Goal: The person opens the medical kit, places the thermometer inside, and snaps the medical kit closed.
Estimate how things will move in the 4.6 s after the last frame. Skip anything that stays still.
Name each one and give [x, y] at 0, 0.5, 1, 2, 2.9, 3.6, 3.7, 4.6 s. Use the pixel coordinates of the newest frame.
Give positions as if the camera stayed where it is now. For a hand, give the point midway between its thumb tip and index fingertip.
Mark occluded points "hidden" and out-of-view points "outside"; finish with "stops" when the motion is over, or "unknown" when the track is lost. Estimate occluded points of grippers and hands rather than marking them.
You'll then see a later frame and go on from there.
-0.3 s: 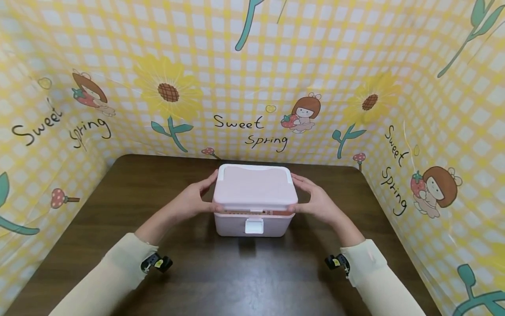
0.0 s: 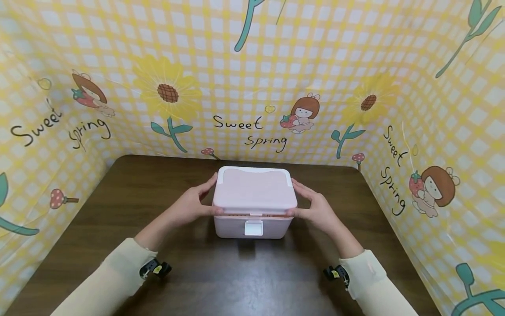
pink medical kit with white latch: [254, 202] [254, 202] [256, 191] stops
right hand: [278, 195] [280, 200] [280, 193] [277, 196] [247, 210] [249, 208] [249, 205] [249, 198]

